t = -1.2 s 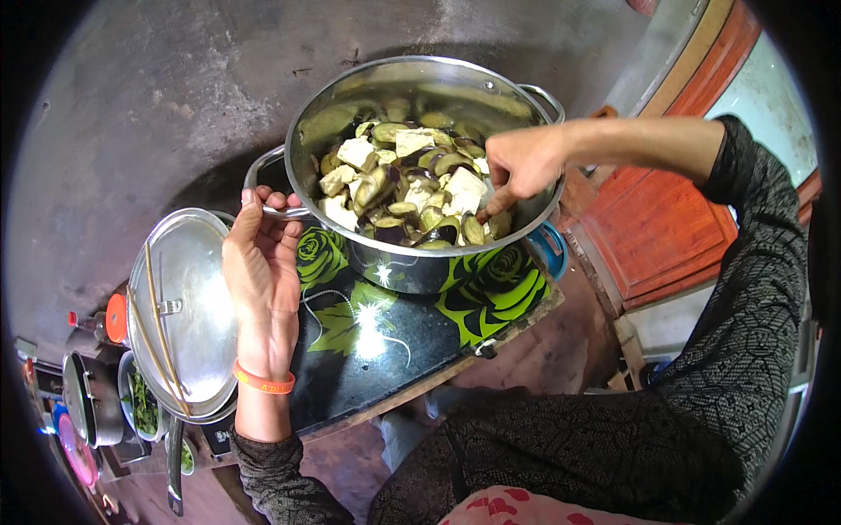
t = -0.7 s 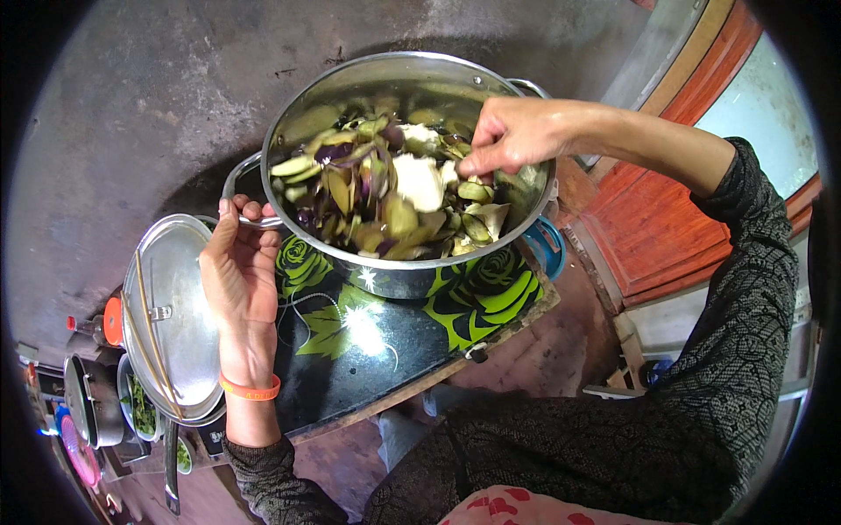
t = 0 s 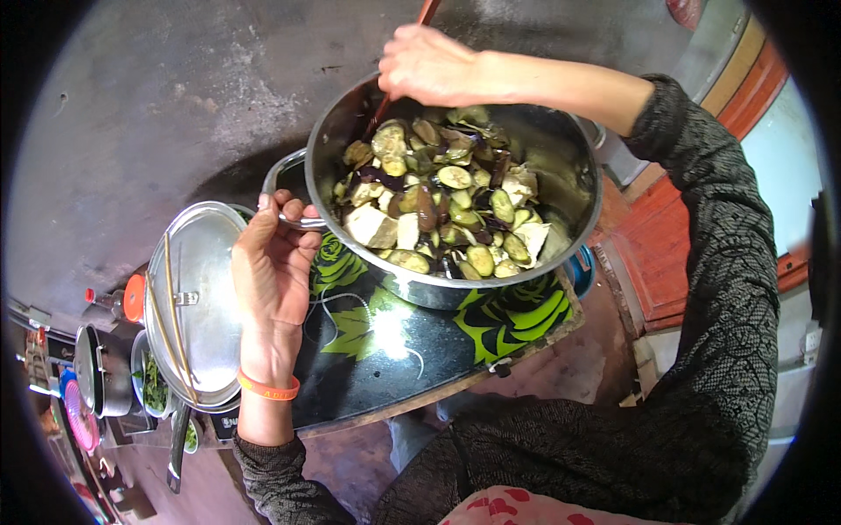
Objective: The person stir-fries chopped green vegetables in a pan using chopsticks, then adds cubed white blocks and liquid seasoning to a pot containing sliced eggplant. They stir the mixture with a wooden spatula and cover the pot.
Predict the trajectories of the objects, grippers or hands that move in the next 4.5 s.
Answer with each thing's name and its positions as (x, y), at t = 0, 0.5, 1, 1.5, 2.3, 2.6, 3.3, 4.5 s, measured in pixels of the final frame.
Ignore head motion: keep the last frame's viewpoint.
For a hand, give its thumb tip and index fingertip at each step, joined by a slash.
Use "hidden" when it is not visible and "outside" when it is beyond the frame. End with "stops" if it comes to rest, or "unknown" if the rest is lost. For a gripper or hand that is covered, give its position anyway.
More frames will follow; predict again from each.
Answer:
reddish-brown wooden spatula: (401, 68) (385, 87) (498, 68) (509, 96) (581, 94) (584, 163) (544, 144) (575, 160)
right hand: (402, 87)/(409, 82) (392, 158)/(405, 136) (518, 55)/(535, 51) (485, 124)/(506, 109) (556, 167)/(573, 142) (534, 230)/(556, 219) (532, 161)/(550, 153) (540, 189)/(562, 175)

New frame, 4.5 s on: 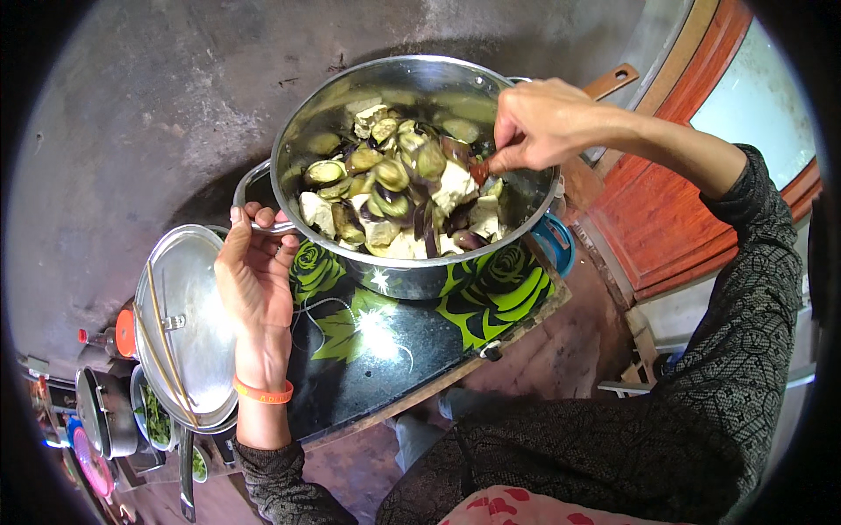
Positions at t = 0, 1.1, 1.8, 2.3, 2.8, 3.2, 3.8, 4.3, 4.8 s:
reddish-brown wooden spatula: (532, 135) (358, 89) (389, 92) (473, 56) (489, 89) (459, 176) (429, 132) (474, 57) outside
left hand: (231, 208)/(253, 209) (232, 210)/(253, 209) (230, 212)/(253, 211) (229, 209)/(248, 210) (235, 204)/(257, 198) (405, 395)/(414, 389) (495, 361)/(493, 367) (495, 342)/(486, 348) (496, 337)/(491, 344)
right hand: (501, 168)/(521, 152) (391, 139)/(389, 133) (388, 102)/(397, 97) (491, 44)/(505, 40) (453, 125)/(472, 106) (496, 154)/(499, 137) (480, 75)/(478, 56) (472, 69)/(460, 44) (433, 18)/outside

